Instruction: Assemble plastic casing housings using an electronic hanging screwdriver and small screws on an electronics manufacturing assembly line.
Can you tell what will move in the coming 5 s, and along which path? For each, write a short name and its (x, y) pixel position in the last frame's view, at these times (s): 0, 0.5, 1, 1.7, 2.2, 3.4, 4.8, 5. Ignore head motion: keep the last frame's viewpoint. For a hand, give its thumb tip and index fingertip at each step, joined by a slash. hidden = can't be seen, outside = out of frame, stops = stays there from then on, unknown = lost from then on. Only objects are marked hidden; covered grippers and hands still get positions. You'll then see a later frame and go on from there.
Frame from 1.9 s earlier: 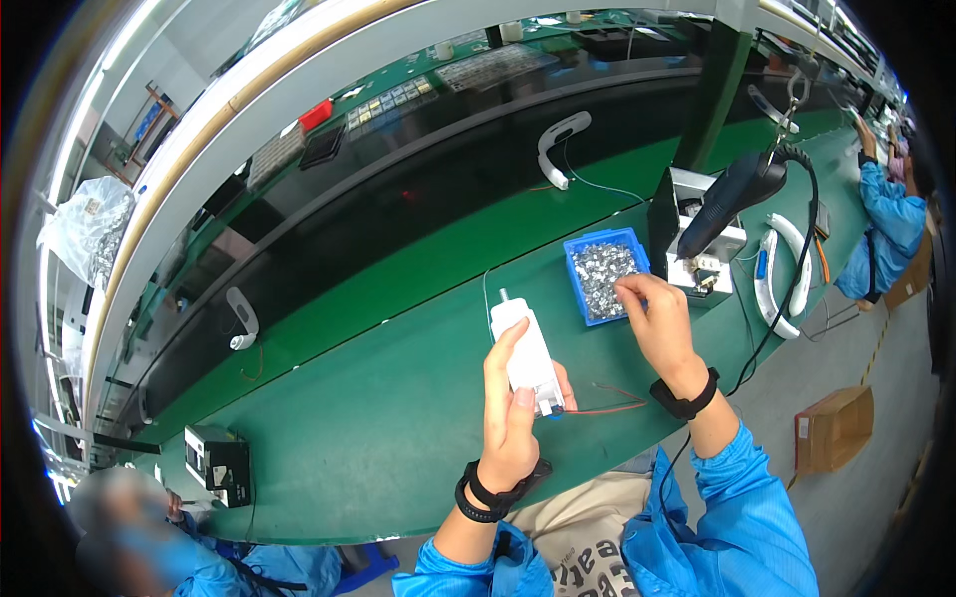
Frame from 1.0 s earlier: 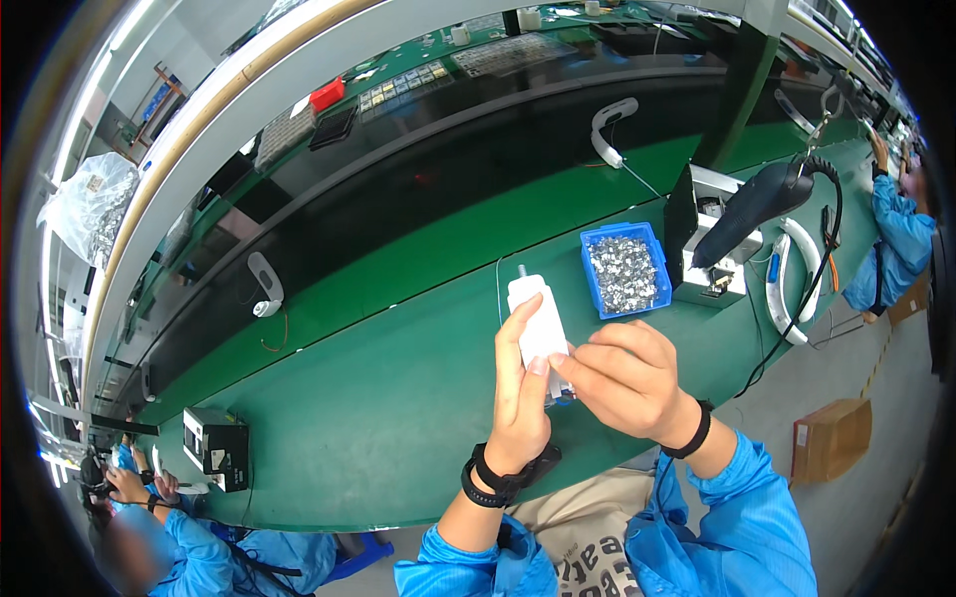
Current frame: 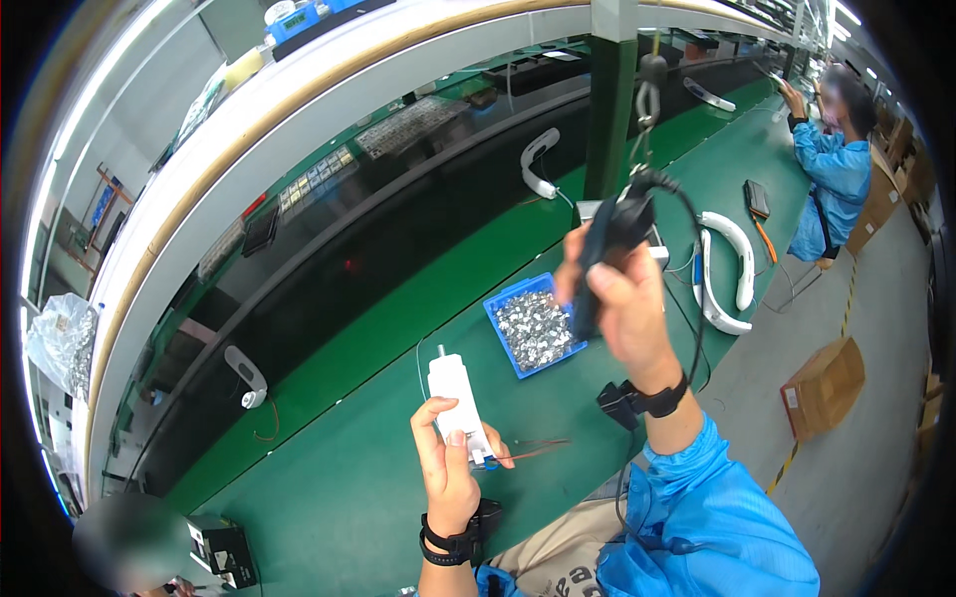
black hanging electric screwdriver: (612, 251) (674, 241) (676, 268) (656, 309) (625, 317) (702, 284) (685, 374) (684, 374)
white curved plastic casing with wires: (457, 406) (451, 402) (443, 400) (475, 387) (475, 387) (533, 375) (512, 385) (513, 385)
left hand: (457, 428)/(449, 400) (455, 424)/(446, 398) (437, 421)/(430, 391) (477, 416)/(469, 382) (480, 418)/(469, 382) (539, 410)/(538, 376) (522, 421)/(509, 383) (525, 421)/(508, 379)
right hand: (592, 271)/(588, 229) (729, 238)/(644, 236) (730, 253)/(651, 265) (705, 318)/(527, 332) (651, 347)/(473, 371) (783, 278)/(656, 296) (773, 409)/(619, 399) (771, 403)/(616, 396)

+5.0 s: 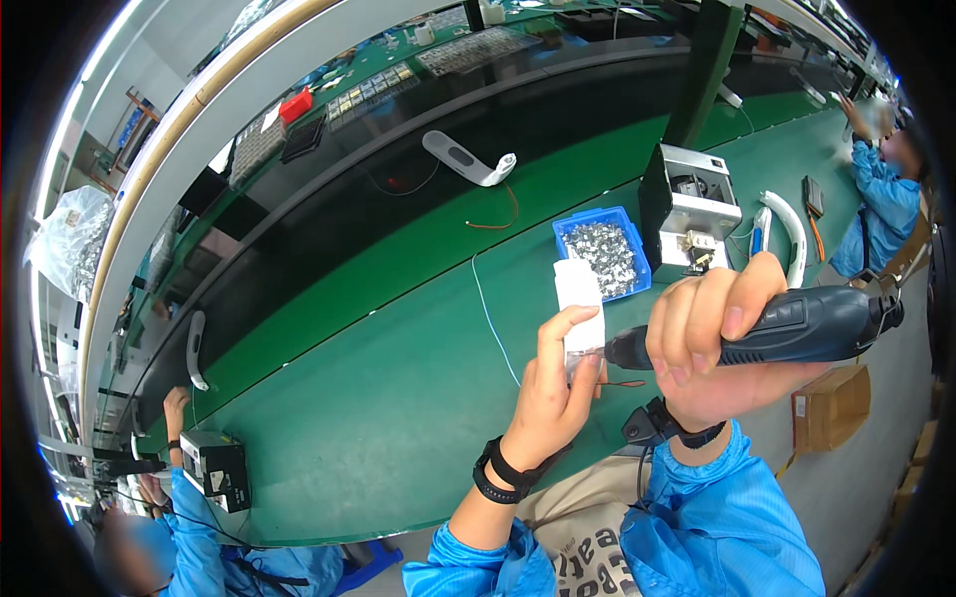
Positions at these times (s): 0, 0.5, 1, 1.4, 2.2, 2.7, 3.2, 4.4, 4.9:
black hanging electric screwdriver: (769, 328) (745, 335) (758, 334) (781, 285) (729, 187) stops
white curved plastic casing with wires: (580, 316) (563, 308) (574, 311) (570, 314) (536, 154) stops
white curved plastic casing with wires: (760, 233) (760, 233) (760, 233) (760, 233) (760, 233) (760, 233) (760, 233) (807, 383) (563, 496)
left hand: (591, 356)/(584, 306) (590, 361)/(572, 307) (606, 365)/(581, 298) (557, 339)/(545, 301) (527, 350)/(532, 330) (529, 349)/(533, 329) (540, 358)/(546, 345) (623, 383)/(639, 358) (585, 409)/(573, 335)
right hand: (858, 362)/(742, 322) (845, 364)/(720, 339) (844, 368)/(696, 331) (823, 314)/(743, 260) (596, 273)/(598, 270) (613, 276)/(616, 276) (693, 319)/(698, 315) (847, 442)/(851, 435) (608, 451)/(607, 440)

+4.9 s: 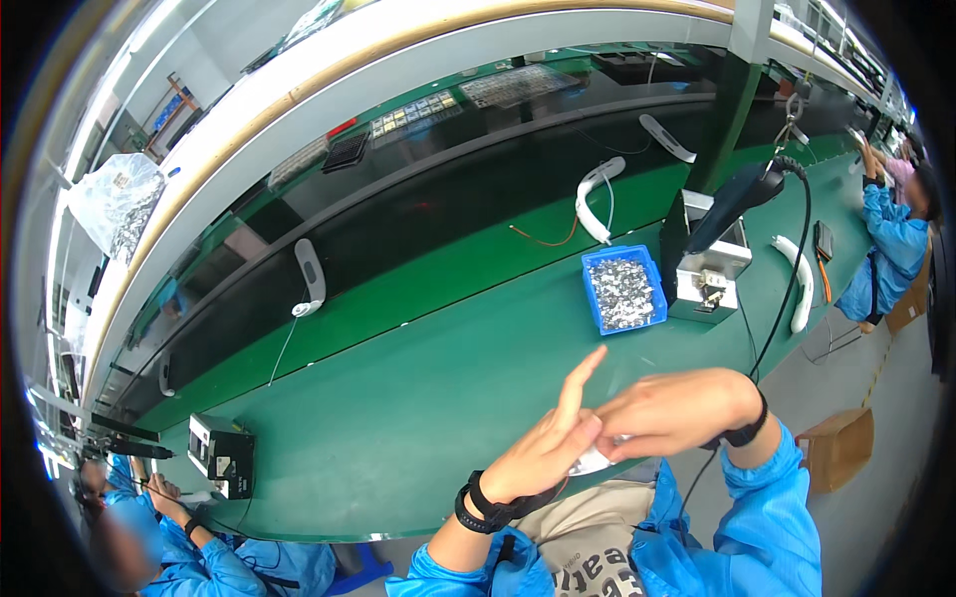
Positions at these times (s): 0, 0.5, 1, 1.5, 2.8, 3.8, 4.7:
black hanging electric screwdriver: (735, 204) (735, 204) (735, 204) (735, 204) (735, 204) (735, 204) (787, 238)
white curved plastic casing with wires: (592, 455) (495, 363) (489, 345) (486, 357) (538, 329) (555, 334) (601, 321)
left hand: (600, 416)/(592, 356) (522, 378)/(538, 337) (467, 357)/(469, 315) (453, 359)/(450, 317) (539, 376)/(530, 331) (562, 394)/(554, 363) (542, 362)/(538, 345)
right hand: (617, 459)/(616, 450) (584, 354)/(576, 351) (610, 398)/(603, 386) (628, 404)/(623, 398) (627, 300)/(628, 299) (577, 392)/(581, 393) (742, 247)/(753, 218)

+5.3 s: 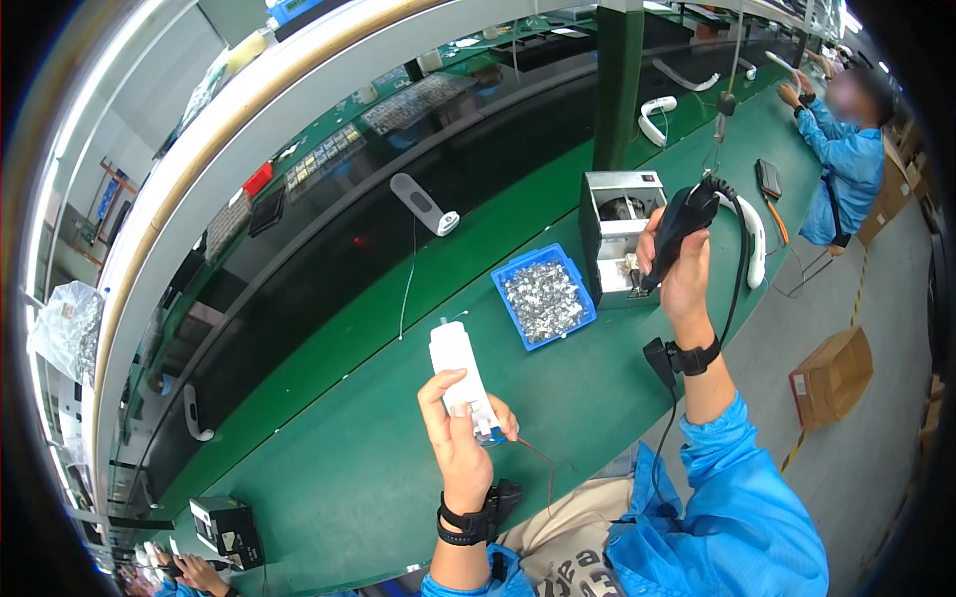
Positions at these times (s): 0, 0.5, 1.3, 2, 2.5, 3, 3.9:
black hanging electric screwdriver: (680, 228) (632, 329) (478, 355) (453, 365) (469, 317) (654, 321) (713, 267)
white curved plastic casing with wires: (462, 381) (455, 384) (441, 380) (433, 375) (432, 371) (470, 371) (476, 378)
left hand: (460, 399)/(459, 376) (478, 395)/(476, 370) (469, 392)/(468, 366) (466, 388)/(463, 359) (468, 386)/(465, 357) (490, 389)/(489, 366) (518, 409)/(490, 374)
right hand: (712, 235)/(649, 227) (808, 307)/(579, 325) (686, 344)/(444, 370) (483, 354)/(424, 371) (571, 338)/(422, 349) (747, 339)/(551, 331) (791, 263)/(688, 259)

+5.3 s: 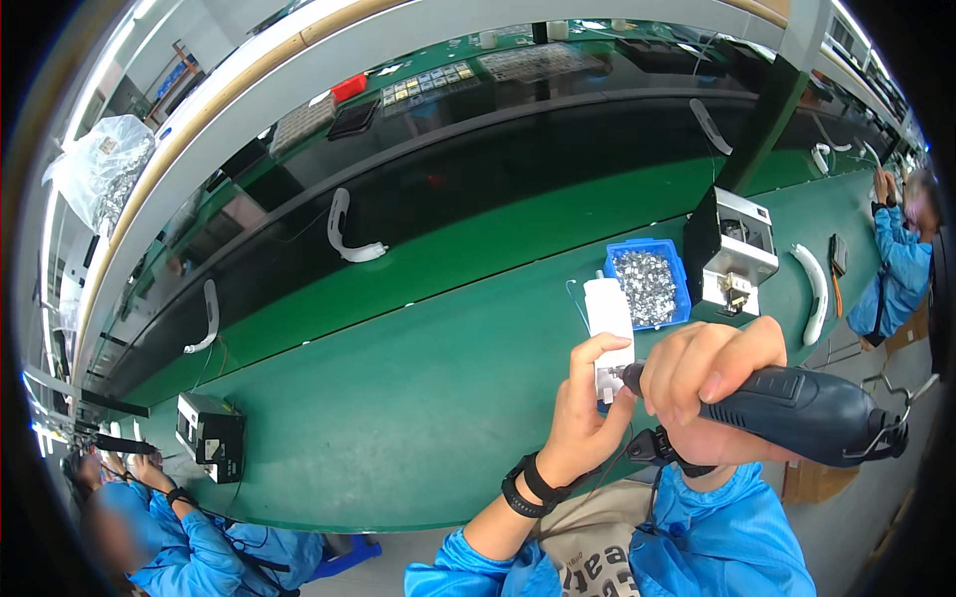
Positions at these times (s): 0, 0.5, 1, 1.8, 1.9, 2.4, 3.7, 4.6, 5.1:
black hanging electric screwdriver: (769, 406) (763, 355) (759, 312) (766, 205) (766, 205) (766, 205) (766, 205) (794, 255) (781, 279)
white curved plastic casing with wires: (609, 333) (624, 339) (512, 216) (745, 167) stops
white curved plastic casing with wires: (338, 236) (338, 236) (338, 236) (459, 234) (481, 247) (664, 376) (657, 346) (721, 325) (726, 303)
left hand: (622, 382)/(616, 335) (640, 381)/(632, 324) (538, 259)/(539, 220) (432, 250)/(429, 242) (436, 261)/(439, 253) (567, 375)/(549, 330) (610, 402)/(593, 343) (611, 377)/(605, 343) (601, 356)/(598, 321)
right hand: (786, 431)/(718, 387) (836, 406)/(713, 347) (801, 333)/(743, 295) (655, 304)/(656, 294) (644, 304)/(646, 293) (640, 303)/(642, 298) (626, 393)/(636, 395) (784, 237)/(784, 223) (783, 262)/(770, 258)

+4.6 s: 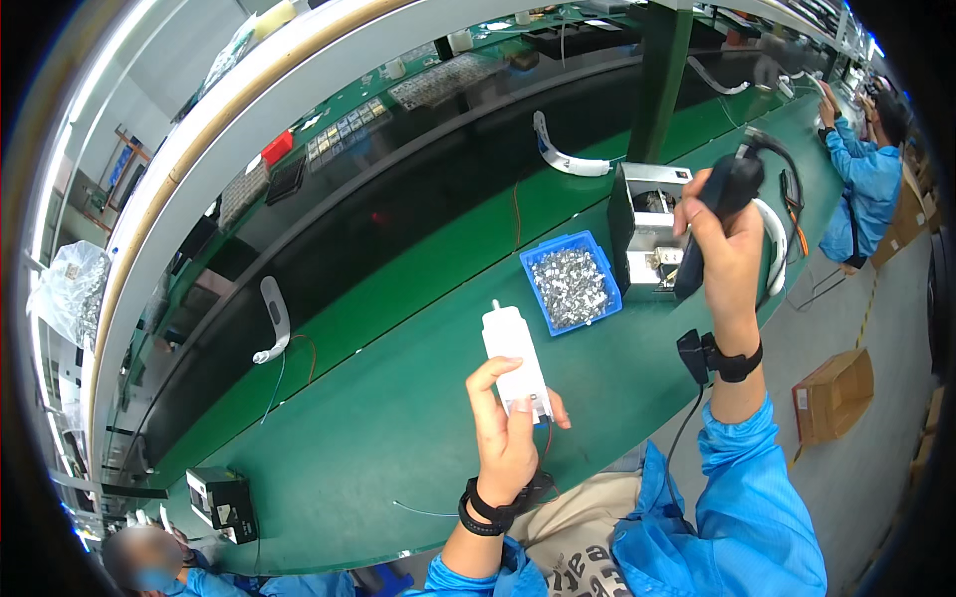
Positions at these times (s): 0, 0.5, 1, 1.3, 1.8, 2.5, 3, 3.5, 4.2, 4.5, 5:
black hanging electric screwdriver: (717, 213) (712, 242) (712, 225) (745, 265) (706, 346) (669, 345) (655, 334) (636, 282) (720, 221) (719, 232) (774, 365)
white curved plastic casing with wires: (515, 363) (507, 349) (514, 353) (520, 348) (516, 344) (519, 342) (515, 340) (515, 336) (546, 333) (547, 337) (563, 348)
left hand: (525, 392)/(513, 360) (513, 372)/(503, 339) (522, 375)/(509, 343) (522, 373)/(513, 341) (520, 370)/(509, 332) (521, 370)/(513, 330) (521, 366)/(512, 327) (525, 358)/(517, 319) (561, 363)/(547, 320) (557, 368)/(547, 327) (575, 381)/(564, 340)
right hand: (691, 201)/(691, 185) (701, 227)/(689, 225) (767, 218)/(692, 208) (816, 267)/(719, 237) (819, 395)/(644, 312) (681, 413)/(529, 316) (656, 391)/(504, 331) (717, 262)/(496, 293) (775, 225)/(696, 204) (775, 234)/(698, 217) (875, 378)/(794, 340)

